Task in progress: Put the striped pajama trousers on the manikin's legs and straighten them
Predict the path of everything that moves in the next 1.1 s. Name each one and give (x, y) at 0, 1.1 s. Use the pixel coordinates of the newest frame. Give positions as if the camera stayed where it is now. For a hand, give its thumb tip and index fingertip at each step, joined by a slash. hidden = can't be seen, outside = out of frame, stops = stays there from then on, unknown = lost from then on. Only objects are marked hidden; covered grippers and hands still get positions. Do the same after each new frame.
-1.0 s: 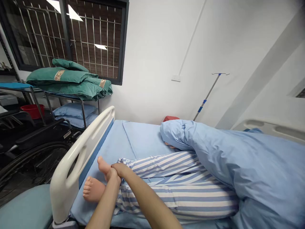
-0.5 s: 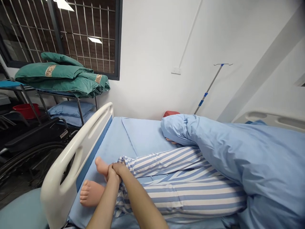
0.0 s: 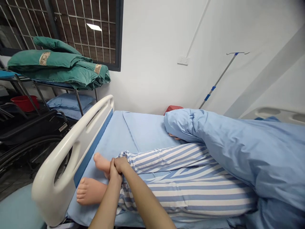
left hand: (85, 184)/(90, 182) (83, 185)/(82, 178)

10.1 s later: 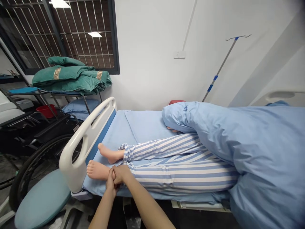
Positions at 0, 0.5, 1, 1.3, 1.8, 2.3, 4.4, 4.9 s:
right hand: (116, 181)/(115, 171) (115, 179)/(114, 170) (113, 178)/(112, 168) (110, 173)/(109, 167) (111, 162)/(113, 151) stops

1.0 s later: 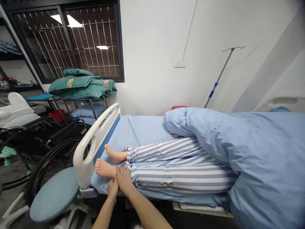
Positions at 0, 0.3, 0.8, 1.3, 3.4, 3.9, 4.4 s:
left hand: (118, 175)/(120, 181) (114, 167)/(116, 170) (109, 148)/(109, 145) (111, 144)/(111, 146) (109, 145)/(108, 146) (110, 148)/(109, 150) (112, 147)/(112, 146)
right hand: (118, 175)/(117, 166) (115, 170)/(115, 165) (116, 161)/(118, 152) stops

